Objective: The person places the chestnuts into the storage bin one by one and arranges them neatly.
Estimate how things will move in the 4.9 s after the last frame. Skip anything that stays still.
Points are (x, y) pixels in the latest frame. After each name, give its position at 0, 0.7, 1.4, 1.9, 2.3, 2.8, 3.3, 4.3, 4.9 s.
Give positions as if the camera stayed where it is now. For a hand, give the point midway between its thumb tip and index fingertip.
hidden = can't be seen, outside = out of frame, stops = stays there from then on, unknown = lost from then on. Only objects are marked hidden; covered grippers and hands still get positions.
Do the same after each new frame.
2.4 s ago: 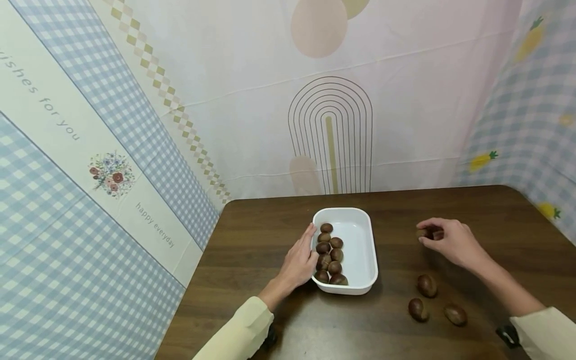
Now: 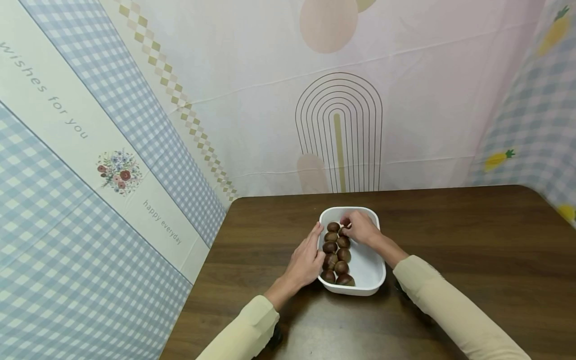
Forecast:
brown chestnut: (437, 290) (437, 290) (437, 290) (437, 290) (437, 292) (438, 291) (434, 280) (379, 251) (357, 266)
right hand: (344, 227) (370, 202) (425, 240) (435, 276) (432, 286) (431, 290) (431, 278) (376, 251) (354, 268)

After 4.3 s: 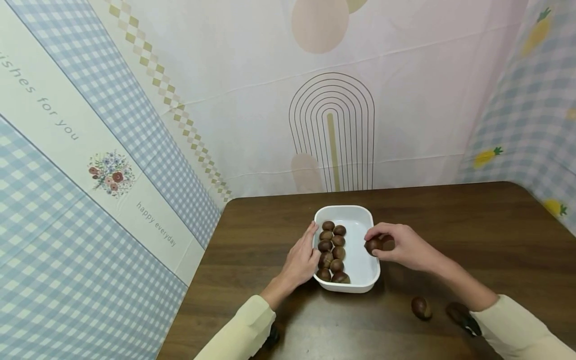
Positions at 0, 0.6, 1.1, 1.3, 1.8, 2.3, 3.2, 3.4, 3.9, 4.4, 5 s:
brown chestnut: (373, 246) (352, 262) (352, 269) stops
brown chestnut: (421, 308) (421, 308) (421, 308) (421, 308) (421, 308) (421, 308) (421, 308) (421, 308) (421, 308) (420, 307) (414, 264)
right hand: (370, 247) (349, 264) (347, 267) (344, 266) (351, 242) (389, 232) (413, 288) (413, 300) (414, 309) (413, 309) (409, 265)

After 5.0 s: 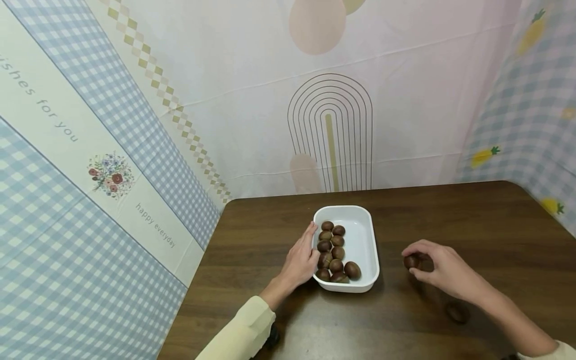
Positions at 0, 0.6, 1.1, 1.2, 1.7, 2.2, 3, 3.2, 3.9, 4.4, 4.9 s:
brown chestnut: (412, 263) (390, 238) (366, 238) (362, 239) (353, 247) (350, 252) (351, 256) stops
right hand: (408, 264) (385, 240) (362, 240) (359, 241) (349, 247) (347, 254) (344, 252) (344, 250) (363, 228) (393, 223) (422, 236)

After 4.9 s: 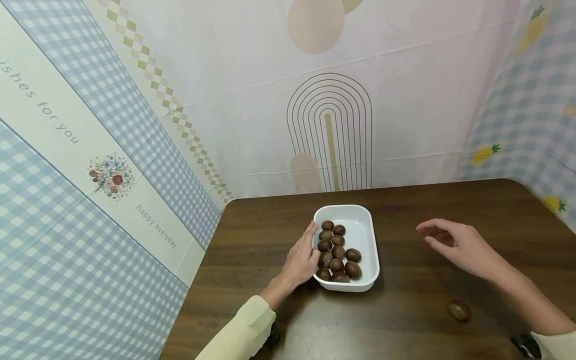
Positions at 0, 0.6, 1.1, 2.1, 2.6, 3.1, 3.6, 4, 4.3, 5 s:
brown chestnut: (459, 310) (459, 310) (459, 310) (458, 309) (457, 308) (457, 303) (456, 292) (448, 281) (440, 275) (417, 257)
right hand: (422, 234) (428, 276) (439, 296) (450, 308) (449, 308) (451, 302) (449, 293) (440, 282) (433, 277) (410, 259)

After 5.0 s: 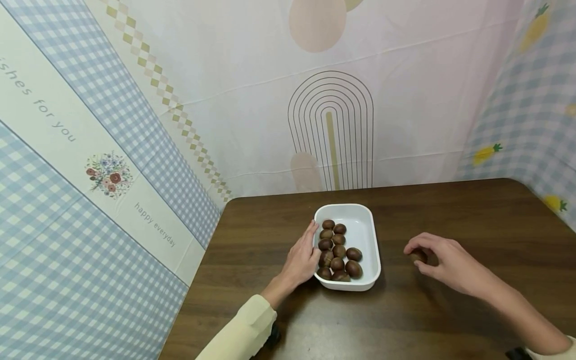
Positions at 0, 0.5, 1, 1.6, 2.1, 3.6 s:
brown chestnut: (419, 257) (397, 239) (376, 238) (358, 236) (352, 237) (351, 241)
right hand: (411, 259) (390, 242) (372, 240) (355, 239) (348, 239) (349, 236)

